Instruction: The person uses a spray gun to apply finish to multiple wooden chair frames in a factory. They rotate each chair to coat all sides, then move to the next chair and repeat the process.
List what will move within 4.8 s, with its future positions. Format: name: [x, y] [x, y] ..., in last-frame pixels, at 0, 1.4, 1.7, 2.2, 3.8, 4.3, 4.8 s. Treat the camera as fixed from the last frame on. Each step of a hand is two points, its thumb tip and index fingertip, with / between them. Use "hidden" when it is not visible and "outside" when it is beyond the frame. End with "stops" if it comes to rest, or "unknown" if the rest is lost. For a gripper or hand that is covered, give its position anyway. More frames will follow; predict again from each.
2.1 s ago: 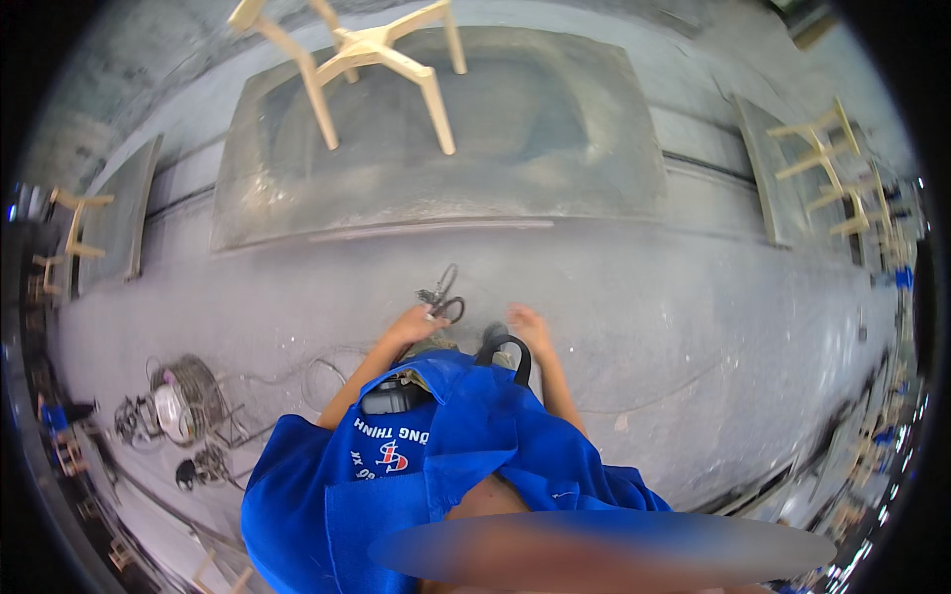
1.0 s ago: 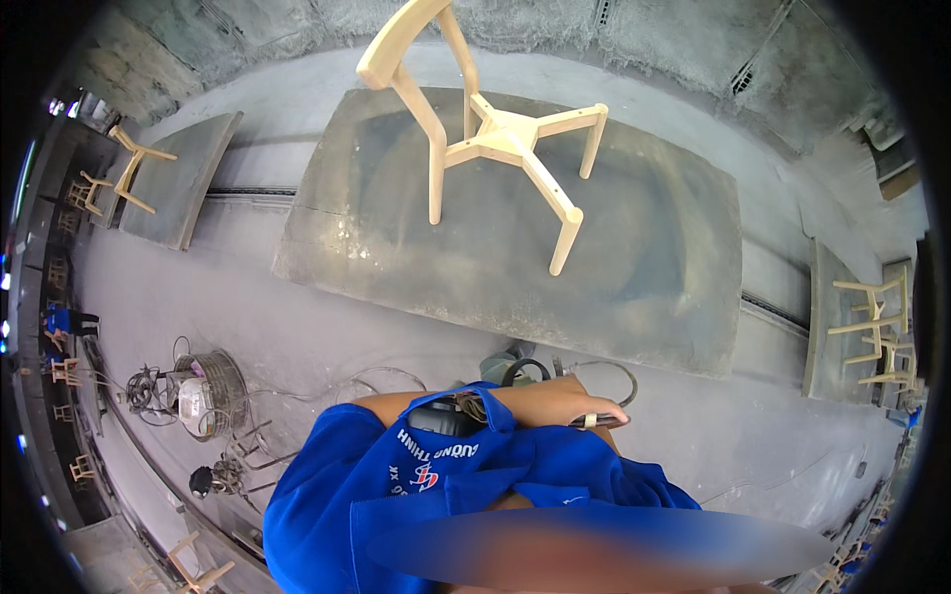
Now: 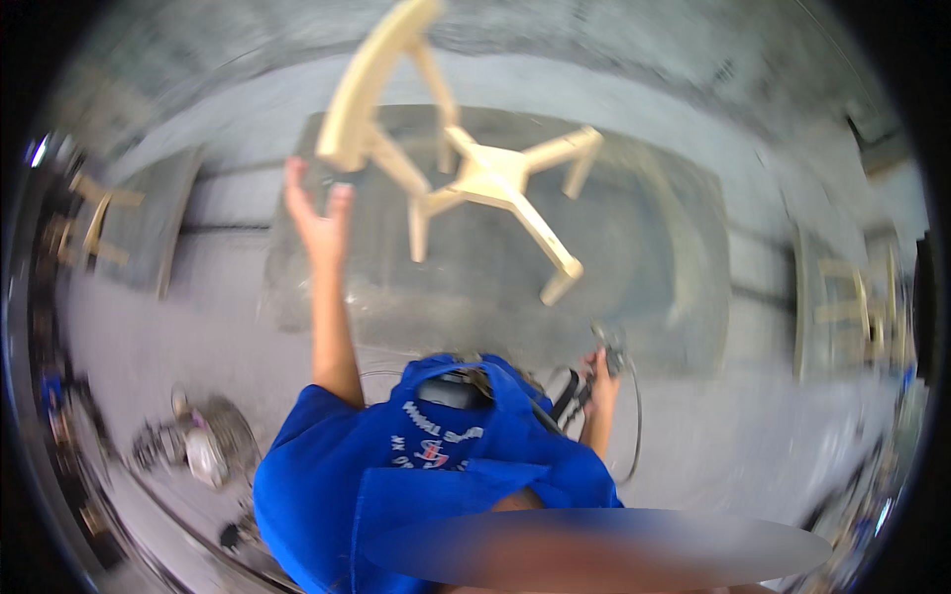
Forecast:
light wooden chair frame: [478, 171] [457, 198] [452, 167] [448, 159] [445, 169] [448, 172] [451, 175]
metal spray gun with hose: [609, 356] [624, 319] [651, 312] [594, 385] [440, 273] [483, 330] [462, 286]
left hand: [346, 188]/[294, 164] [303, 105]/[286, 89] [320, 46]/[321, 35] [330, 28]/[331, 19] [308, 40]/[311, 39] unknown
right hand: [604, 350]/[598, 348] [652, 303]/[624, 302] [687, 319]/[653, 291] [619, 386]/[594, 375] [451, 348]/[444, 269] [484, 341]/[478, 317] [461, 297]/[458, 273]

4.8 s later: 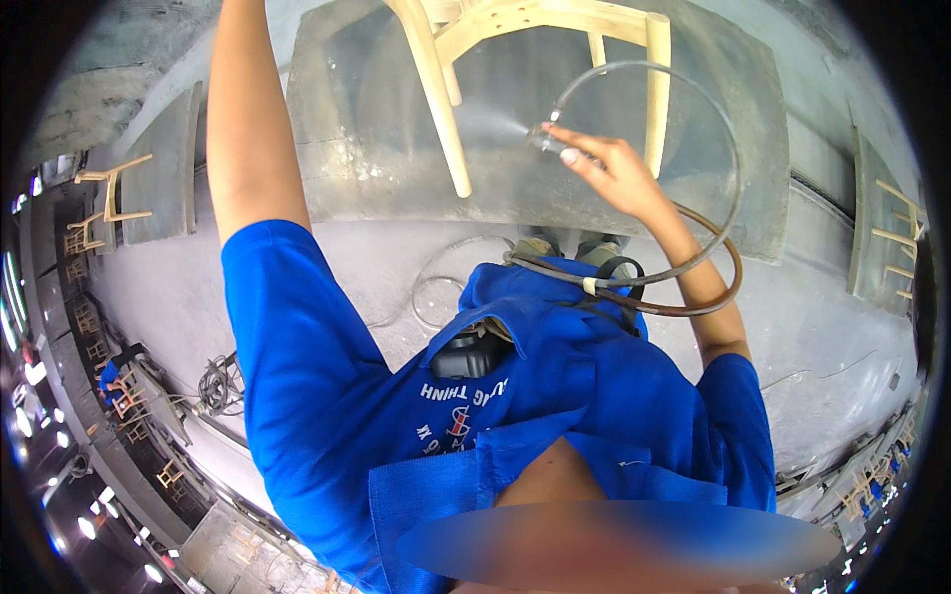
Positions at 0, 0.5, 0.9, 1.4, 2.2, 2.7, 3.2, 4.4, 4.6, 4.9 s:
light wooden chair frame: [505, 18] [478, 23] [497, 17] [573, 11] [730, 70] [752, 120] [700, 68] outside stops
metal spray gun with hose: [557, 144] [547, 24] [767, 119] [721, 277] [863, 320] [802, 283] [774, 209] [616, 107] [615, 149] [652, 104]
right hand: [560, 159]/[549, 126] [560, 47]/outside [805, 125]/[760, 101] [721, 271]/[710, 278] [874, 367]/[875, 300] [819, 291]/[797, 272] [791, 215]/[767, 205] [643, 111]/[612, 108] [634, 146]/[608, 144] [680, 133]/[650, 98]

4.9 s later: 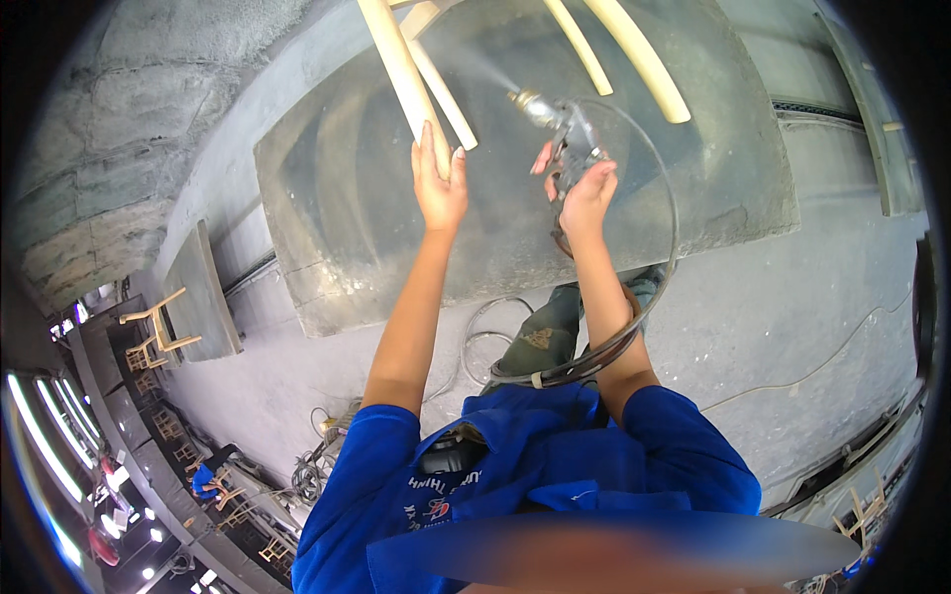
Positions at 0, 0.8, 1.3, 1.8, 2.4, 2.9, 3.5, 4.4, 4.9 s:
light wooden chair frame: [428, 22] [425, 18] outside outside [460, 14] [500, 69] [607, 99] [597, 48] [597, 48]
metal spray gun with hose: [569, 134] [573, 130] [543, 131] outside hidden [804, 299] [784, 368] [749, 337] [747, 338]
left hand: [463, 150]/[427, 123] [455, 151]/[418, 125] [467, 168]/[430, 145] [485, 202]/[453, 180] [501, 238]/[477, 217] [479, 252]/[440, 230] [532, 163]/[529, 145] [559, 327]/[552, 340] [575, 407]/[555, 418]
right hand: [612, 159]/[572, 121] [585, 166]/[580, 120] [570, 218]/[571, 108] outside unknown

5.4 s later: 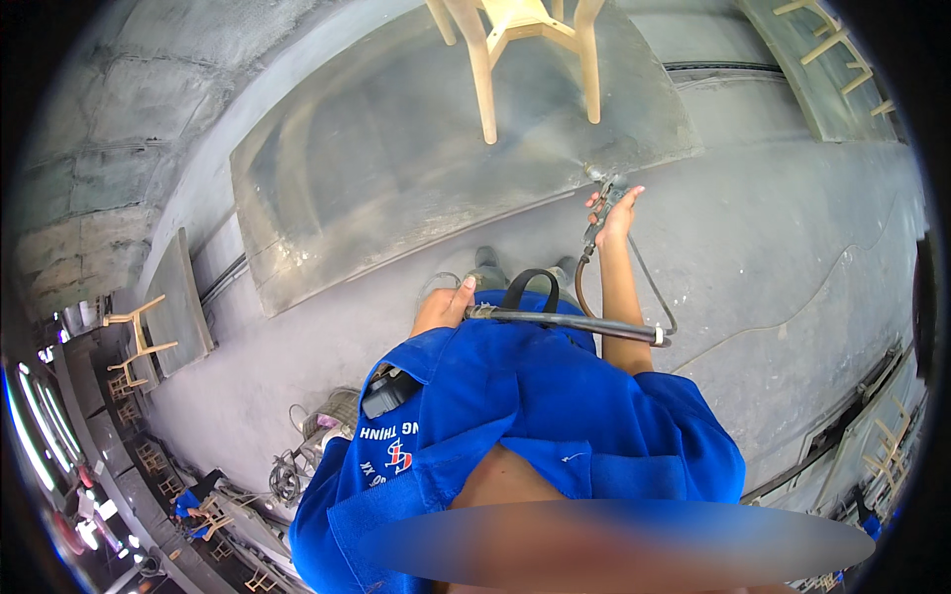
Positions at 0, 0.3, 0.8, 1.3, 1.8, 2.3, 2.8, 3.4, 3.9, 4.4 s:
light wooden chair frame: [517, 18] [517, 18] [517, 18] [517, 18] [517, 18] [497, 15] [482, 62] [542, 28] stops
metal spray gun with hose: [606, 200] [583, 186] [598, 148] outside [599, 233] [599, 256] [641, 226] [790, 180] [711, 167] [688, 188]
left hand: [467, 279]/[466, 311] [413, 262]/[420, 297] [412, 239]/[408, 272] [409, 233]/[409, 266] [386, 68]/[380, 41] [348, 10]/outside [491, 109]/[460, 72] [581, 168]/[579, 154] [515, 231]/[523, 234] [564, 231]/[556, 224]
right hand: [645, 187]/[607, 187] [626, 176]/[588, 176] [657, 171]/[612, 101] unknown

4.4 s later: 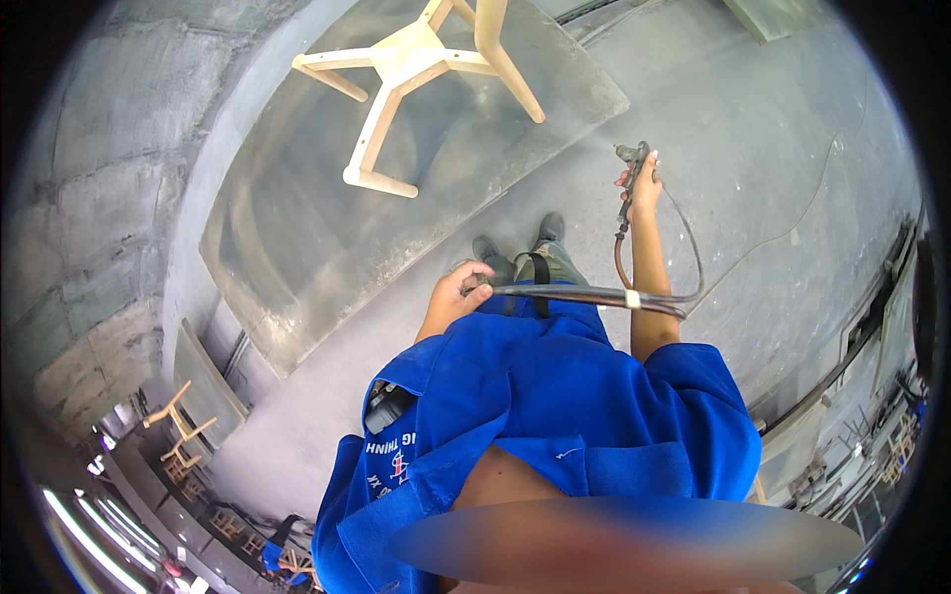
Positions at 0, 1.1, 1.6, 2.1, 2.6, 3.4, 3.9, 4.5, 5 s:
light wooden chair frame: [410, 56] [410, 56] [410, 56] [410, 56] [410, 56] [410, 56] [422, 55] [385, 103] [363, 230]
metal spray gun with hose: [635, 168] [660, 64] [560, 177] [576, 173] [511, 204] [512, 182] [597, 249] [590, 222] [597, 212]
left hand: [495, 290]/[490, 277] [585, 287]/[577, 261] [519, 308]/[513, 269] [476, 334]/[484, 288] [462, 294]/[465, 278] [439, 266]/[447, 260] [381, 121]/[385, 131] [360, 191]/[369, 209] [379, 284]/[402, 295]
right hand: [657, 152]/[629, 164] [714, 65]/[647, 57] [558, 175]/[552, 185] [569, 179]/[566, 190] [521, 179]/[502, 201] [544, 163]/[502, 176] [624, 247]/[589, 246] [609, 215]/[579, 236] [617, 203]/[596, 233]

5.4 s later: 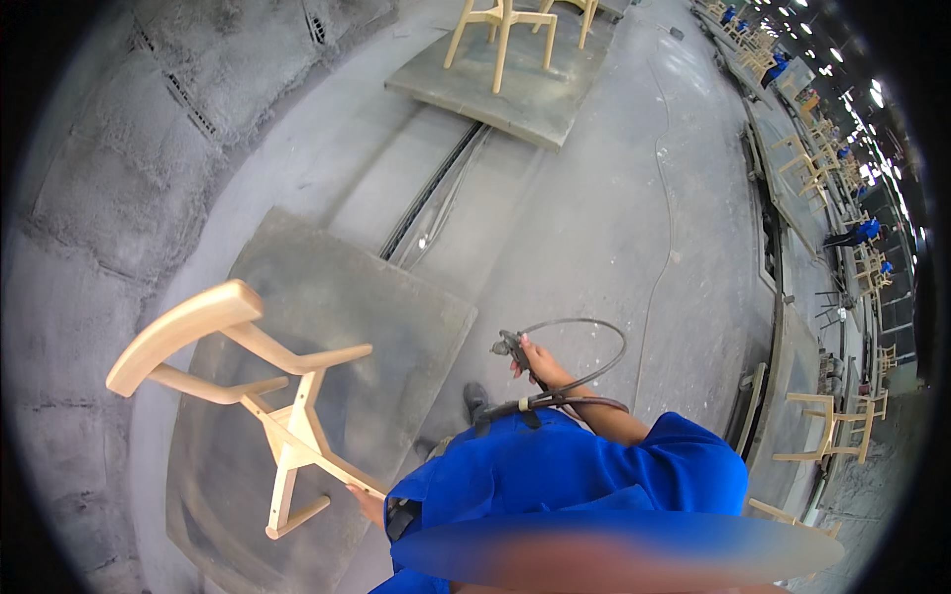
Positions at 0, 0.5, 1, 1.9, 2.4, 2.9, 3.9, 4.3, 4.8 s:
light wooden chair frame: [291, 431] [246, 388] stops
metal spray gun with hose: [511, 347] [494, 343] [468, 354] [446, 324] [361, 314] [319, 308] [335, 439] [364, 415] [359, 417]
left hand: [348, 481]/[369, 483] [317, 385]/[320, 385] [441, 479]/[446, 486] [445, 435]/[447, 437] [436, 438]/[437, 438] [401, 466]/[403, 460] [349, 563]/[354, 555] [374, 530]/[381, 526] [381, 519]/[384, 515]
right hand: [523, 336]/[511, 355] [522, 335]/[478, 348] [475, 337]/[464, 355] [443, 305]/[441, 324] [369, 300]/[360, 319] [338, 284]/[316, 313] [351, 423]/[328, 435] [386, 400]/[357, 415] [374, 397]/[354, 417]

